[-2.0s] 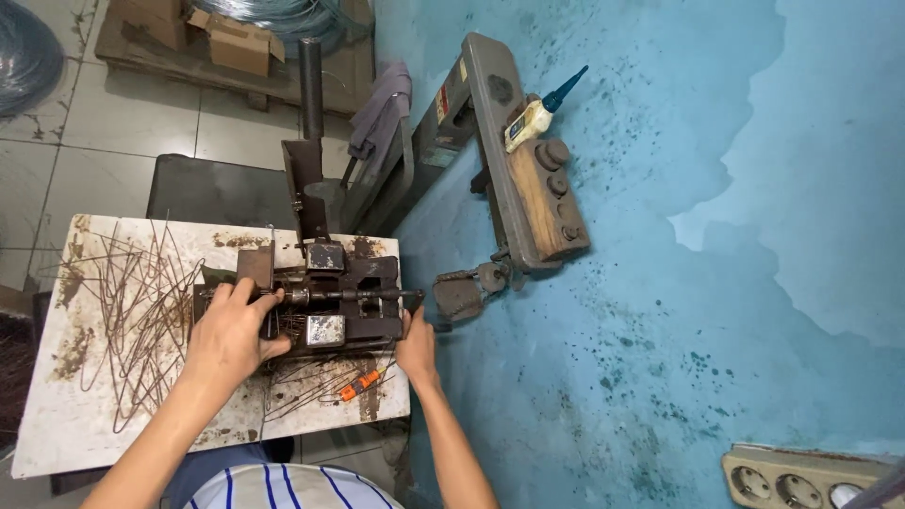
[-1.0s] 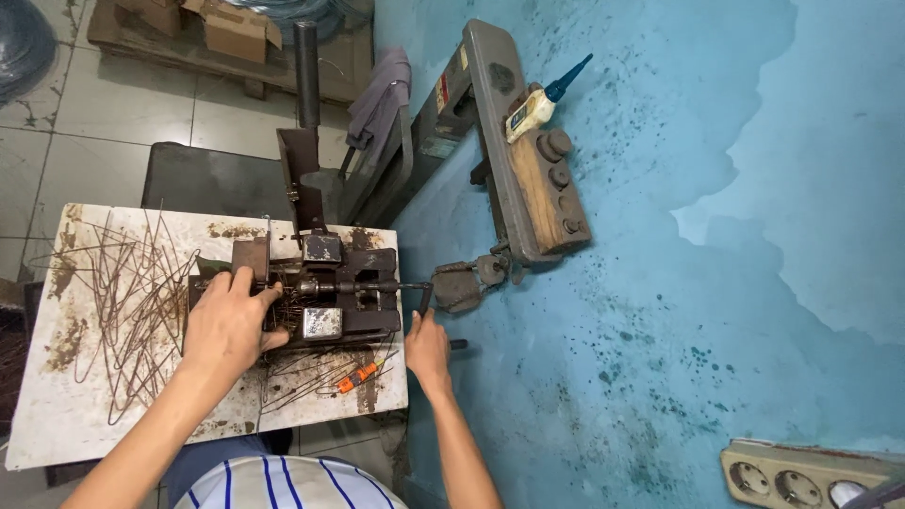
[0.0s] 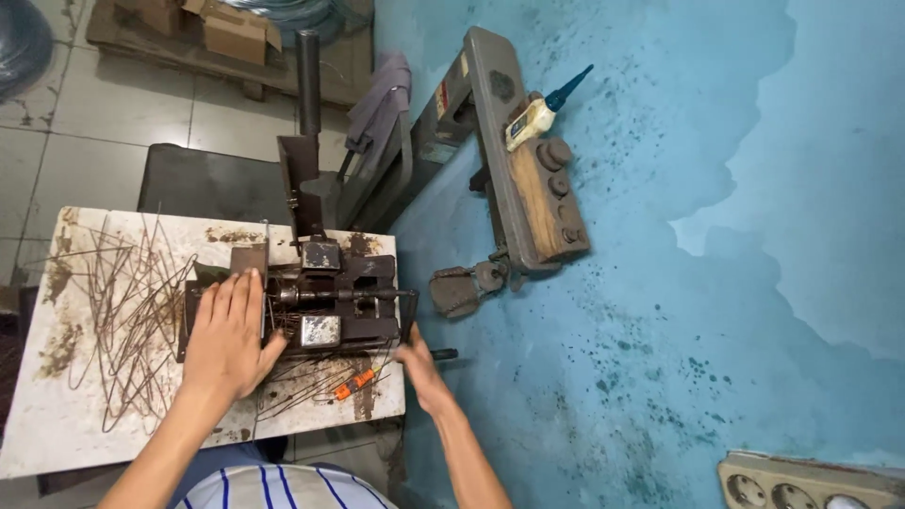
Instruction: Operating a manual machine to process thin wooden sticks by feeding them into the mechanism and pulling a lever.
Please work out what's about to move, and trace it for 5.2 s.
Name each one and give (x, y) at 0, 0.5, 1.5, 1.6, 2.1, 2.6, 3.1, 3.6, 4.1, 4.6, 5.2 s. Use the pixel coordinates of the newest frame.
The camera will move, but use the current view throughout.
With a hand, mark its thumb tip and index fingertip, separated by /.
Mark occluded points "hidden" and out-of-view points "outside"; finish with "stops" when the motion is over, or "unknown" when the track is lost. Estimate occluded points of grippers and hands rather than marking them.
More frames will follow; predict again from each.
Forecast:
hinged metal lever with black handle: (305, 143) (305, 143) (305, 143) (305, 143) (305, 143) (305, 143) (292, 139) (325, 245) (330, 323) (331, 326) (326, 320)
left hand: (284, 333)/(256, 279) (284, 336)/(254, 281) (283, 334)/(253, 278) (281, 334)/(253, 278) (282, 337)/(254, 280) (267, 132)/(252, 136) (281, 132)/(288, 150) (310, 250)/(318, 224) (317, 352)/(335, 296) (362, 349)/(324, 296) (376, 349)/(320, 298)
right hand: (398, 349)/(409, 323) (408, 290)/(405, 311) (397, 288)/(398, 295) (409, 274)/(401, 278) (371, 295)/(400, 309) (377, 289)/(415, 295) (377, 291)/(413, 296) (375, 289)/(413, 295) (376, 289)/(415, 294) (397, 294)/(412, 291) (381, 336)/(395, 302)

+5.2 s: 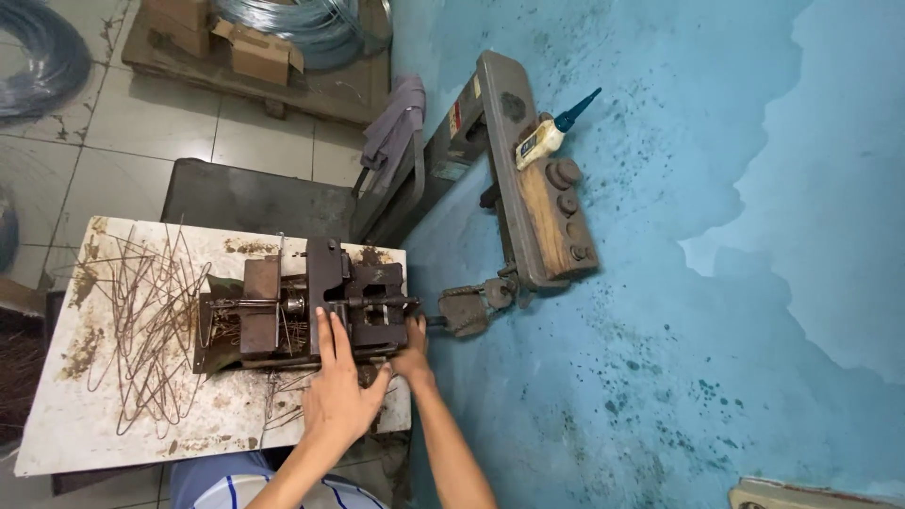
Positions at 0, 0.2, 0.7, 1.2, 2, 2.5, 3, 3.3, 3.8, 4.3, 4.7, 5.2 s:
left hand: (384, 364)/(332, 312) (369, 367)/(331, 313) (364, 368)/(330, 315) stops
right hand: (390, 351)/(405, 318) (399, 363)/(405, 352) (475, 305)/(469, 298) (412, 276)/(409, 255) (440, 247)/(433, 221) (448, 396)/(451, 381) (423, 252)/(423, 232) (414, 383)/(414, 373) (476, 279)/(476, 292) (411, 278)/(414, 251) (472, 370)/(468, 354) (472, 254)/(465, 253)

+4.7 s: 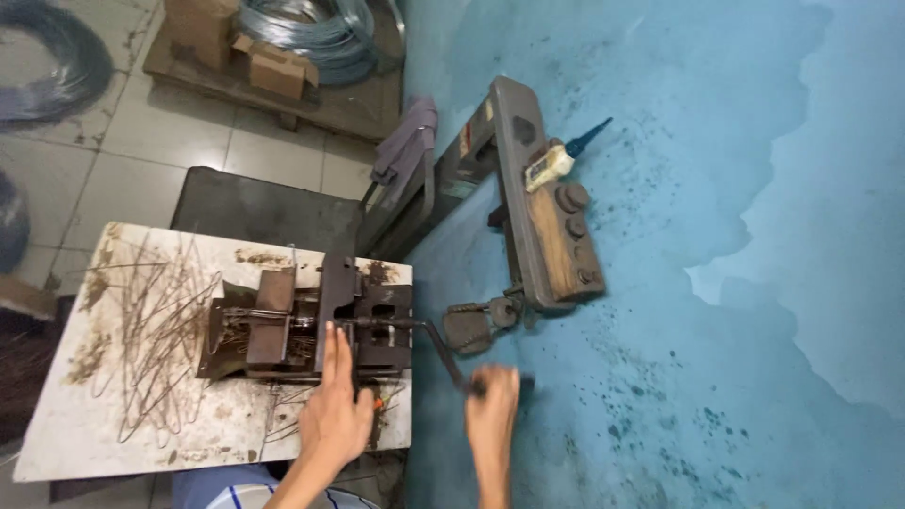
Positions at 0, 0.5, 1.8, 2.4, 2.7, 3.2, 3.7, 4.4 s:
hinged metal lever with black handle: (341, 348) (341, 341) (348, 342) (348, 343) (349, 311) (349, 172) (340, 169) (340, 169)
metal hand crank with shaft: (427, 325) (424, 314) (421, 318) (420, 318) (418, 318) (421, 319) (419, 318) (420, 307)
left hand: (362, 380)/(334, 324) (364, 381)/(336, 320) (363, 377)/(345, 320) (321, 376)/(342, 287) (329, 338)/(340, 274) (331, 151)/(318, 180) (311, 245)/(292, 232) (297, 325)/(280, 281)
right hand: (472, 385)/(468, 369) (478, 269)/(471, 267) (386, 371)/(406, 322) (386, 363)/(406, 331) (387, 363)/(407, 336) (387, 365)/(406, 338) (409, 346)/(416, 330) (422, 313)/(416, 303)

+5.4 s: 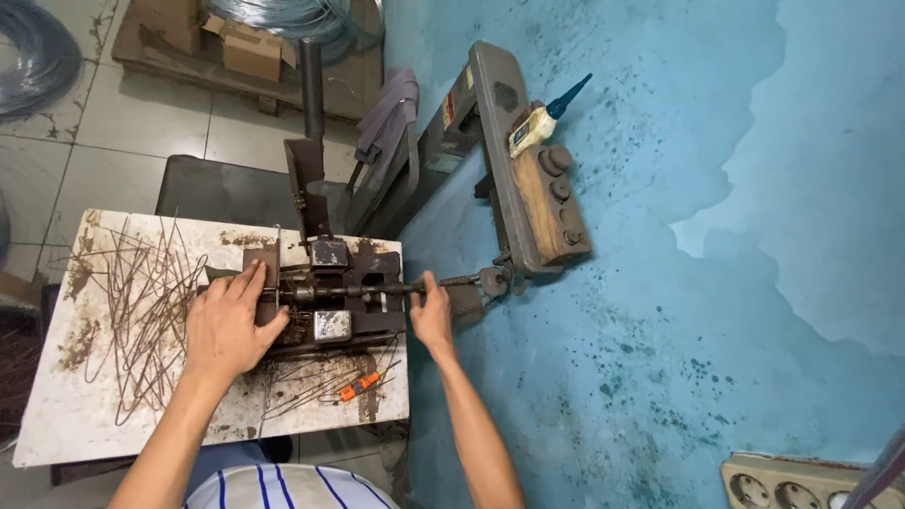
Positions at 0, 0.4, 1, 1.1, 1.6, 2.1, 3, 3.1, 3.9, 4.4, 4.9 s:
thin twisted wire piece: (253, 291) (253, 291) (253, 291) (253, 291) hidden hidden hidden hidden (292, 269) hidden hidden
left hand: (286, 312)/(263, 267) (284, 313)/(267, 271) (323, 333)/(301, 300) (324, 333)/(300, 300) (302, 315)/(303, 298) (276, 288)/(272, 293) (287, 299)/(278, 291) (285, 294)/(277, 292) (291, 275)/(295, 262) (165, 343)/(142, 327) (146, 359)/(133, 341)

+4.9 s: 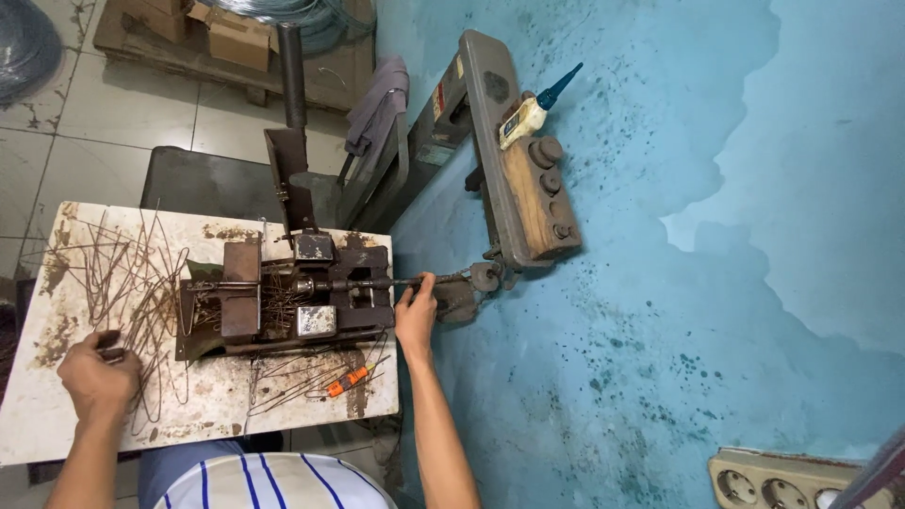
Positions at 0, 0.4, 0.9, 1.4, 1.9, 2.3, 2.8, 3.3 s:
thin U-shaped wire: hidden (118, 325) (131, 300) (260, 296) (264, 322) (260, 282) (275, 283) (272, 282)
left hand: (132, 354)/(119, 336) (133, 340)/(114, 325) (157, 291)/(145, 269) (264, 261)/(255, 239) (298, 298)/(296, 268) (227, 261)/(219, 243) (275, 326)/(264, 285) (282, 338)/(264, 287)
right hand: (410, 288)/(413, 283) (411, 287)/(415, 282) (411, 290)/(417, 282) (410, 288)/(419, 275) (326, 280)/(319, 272) (343, 285)/(340, 285) (337, 295)/(329, 287) (327, 303)/(285, 286)

